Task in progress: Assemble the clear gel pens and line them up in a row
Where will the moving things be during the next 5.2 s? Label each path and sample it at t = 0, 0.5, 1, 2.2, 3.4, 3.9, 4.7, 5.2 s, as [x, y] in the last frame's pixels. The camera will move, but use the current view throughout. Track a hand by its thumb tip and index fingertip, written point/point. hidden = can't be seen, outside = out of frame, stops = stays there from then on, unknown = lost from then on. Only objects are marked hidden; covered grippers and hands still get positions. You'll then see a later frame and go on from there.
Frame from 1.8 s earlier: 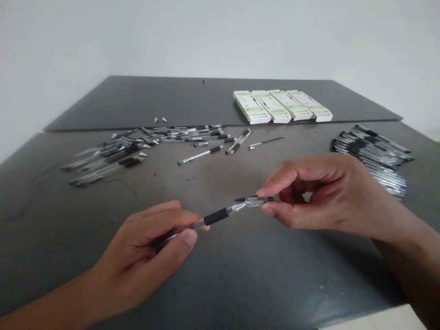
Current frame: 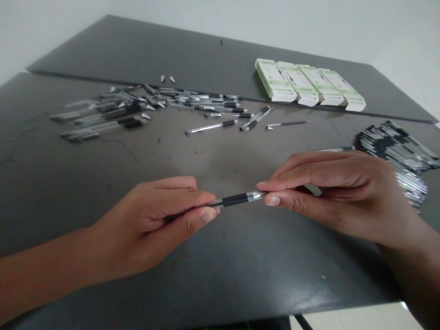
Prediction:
clear gel pen with black grip: [217, 203] hidden outside [390, 205] hidden hidden hidden hidden
clear pen cap with black clip: [265, 192] hidden outside [360, 190] outside hidden hidden hidden
clear pen barrel with black grip: [105, 130] [105, 130] [105, 130] [105, 130] hidden [102, 127] [113, 133] [115, 138]
left hand: [210, 209]/[209, 225] [215, 220]/[211, 240] [210, 217]/[232, 194] [216, 215]/[230, 210] [101, 89]/[106, 101] [116, 136]/[116, 133] [112, 135]/[113, 141] [112, 143]/[113, 147]
right hand: [267, 207]/[256, 192] [243, 259]/[225, 210] [432, 244]/[408, 225] [387, 207]/[379, 201] [194, 289]/[219, 243] [223, 227]/[230, 229] [200, 103]/[197, 106] [188, 107]/[189, 105]

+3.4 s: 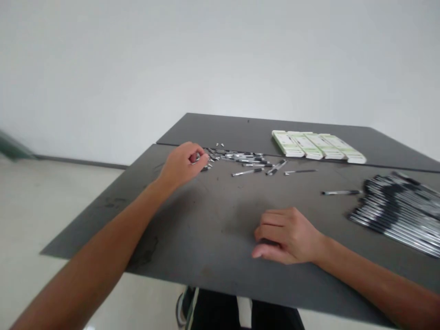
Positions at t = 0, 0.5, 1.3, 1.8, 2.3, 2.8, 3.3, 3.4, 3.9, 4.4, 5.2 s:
clear pen barrel with black grip: hidden [188, 172] [193, 175] [195, 178] [195, 179] [197, 177] [203, 169] [209, 168] [228, 190] [236, 208] [239, 208]
thin black ink refill: hidden hidden hidden hidden hidden [235, 164] [252, 164] [270, 175] [310, 165] [317, 176] [244, 206]
left hand: [204, 158]/[201, 161] [194, 176]/[192, 175] [192, 176]/[190, 179] [192, 180]/[191, 182] [193, 181]/[190, 183] [195, 180]/[192, 182] [202, 174]/[200, 174] [207, 175]/[205, 176] [227, 192]/[226, 194] [238, 206]/[233, 212] [237, 207]/[235, 212]
right hand: [249, 256]/[257, 243] [260, 229]/[264, 234] [240, 160]/[237, 161] [230, 161]/[229, 159] [230, 162]/[229, 160] [227, 161]/[227, 163] [240, 151]/[239, 145] [252, 160]/[248, 156] [296, 161]/[285, 165] [289, 178]/[277, 201] [277, 192]/[269, 166]

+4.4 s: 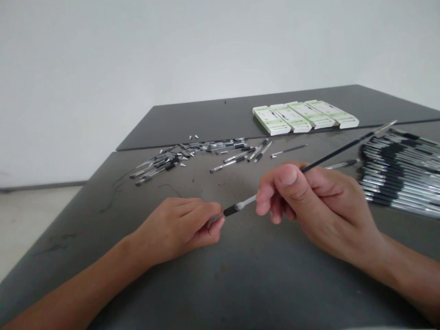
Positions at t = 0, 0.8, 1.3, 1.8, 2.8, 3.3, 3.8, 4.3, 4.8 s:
clear pen barrel with black grip: [214, 219] [219, 217] [224, 219] [221, 214] [224, 211] [225, 211] [224, 210] [216, 207] [222, 214]
thin black ink refill: [315, 165] [225, 212] [229, 215] [225, 211] [227, 208] [228, 208] [228, 206] [218, 203] [225, 211]
small silver pen tip cone: hidden hidden hidden hidden hidden hidden [189, 163] [243, 175] [258, 178]
left hand: [216, 214]/[212, 225] [216, 216]/[215, 222] [216, 220]/[218, 223] [215, 218]/[217, 219] [217, 217]/[216, 220] [216, 217]/[216, 219] [216, 217]/[215, 217] [207, 210]/[212, 214] [215, 217]/[217, 223]
right hand: [270, 175]/[259, 212] [256, 201]/[243, 157] [254, 164]/[250, 156] [192, 154]/[192, 156] [191, 158]/[191, 155] [190, 164]/[192, 161] [189, 163]/[190, 164] [231, 179]/[233, 178] [259, 184]/[249, 173]

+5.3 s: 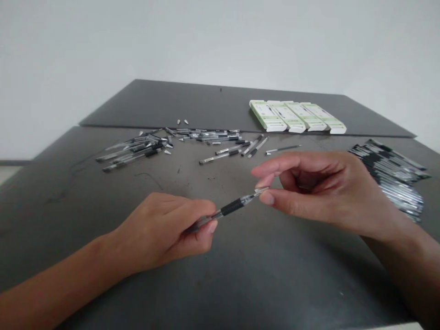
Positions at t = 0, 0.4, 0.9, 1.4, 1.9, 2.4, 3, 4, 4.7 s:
clear pen barrel with black grip: [213, 217] [215, 214] [219, 214] [222, 214] [224, 213] [229, 214] [233, 226] [259, 236] [259, 231]
thin black ink refill: [217, 214] [220, 212] [224, 212] [226, 212] [226, 212] [231, 213] hidden hidden hidden
left hand: [206, 220]/[208, 224] [207, 217]/[209, 220] [206, 220]/[207, 222] [205, 220]/[205, 226] [208, 218]/[204, 229] [220, 225]/[207, 233] [232, 236]/[233, 245] [267, 237]/[265, 255] [267, 235]/[263, 252]
right hand: [263, 203]/[252, 175] [268, 205]/[257, 177] [268, 202]/[261, 178] [268, 201]/[265, 177] [260, 206]/[250, 176] [263, 192]/[263, 188] [231, 223]/[228, 193] [258, 200]/[246, 201] [271, 186]/[257, 182]

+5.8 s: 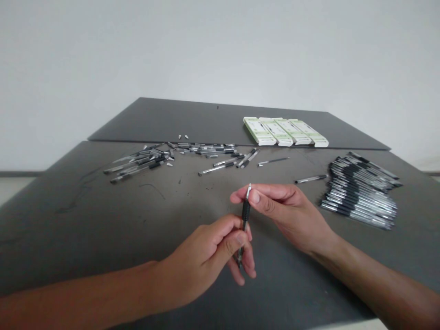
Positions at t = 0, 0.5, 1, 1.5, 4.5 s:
left hand: [253, 229]/[251, 248] [251, 230]/[247, 250] [253, 230]/[248, 247] [252, 225]/[249, 244] [268, 251]/[274, 250]
right hand: [248, 195]/[235, 197] [258, 194]/[239, 198] [268, 166]/[266, 165] [264, 170]/[263, 165] [172, 151]/[174, 150]

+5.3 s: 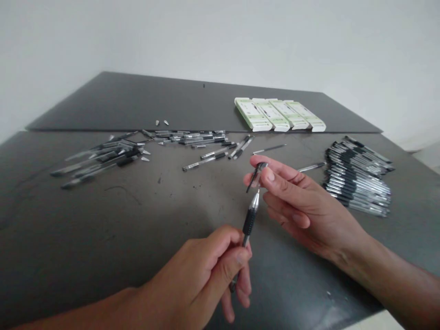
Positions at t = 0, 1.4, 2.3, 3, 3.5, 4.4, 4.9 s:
clear pen barrel with black grip: [245, 242] [240, 234] [395, 201] [353, 215] [354, 213] hidden hidden
small silver pen tip cone: [256, 200] [248, 193] hidden hidden hidden hidden hidden
clear pen cap with black clip: [257, 174] [248, 195] [390, 152] [328, 206] [331, 204] hidden hidden
left hand: [250, 245]/[247, 271] [243, 238]/[243, 260] [248, 237]/[240, 219] [249, 249]/[248, 233] [267, 262]/[253, 241] [139, 161]/[124, 169] [98, 178]/[93, 179]
right hand: [260, 172]/[249, 166] [252, 187]/[233, 178] [386, 220]/[359, 206] [364, 222]/[348, 213] [367, 221]/[355, 217] outside/[259, 317] unknown

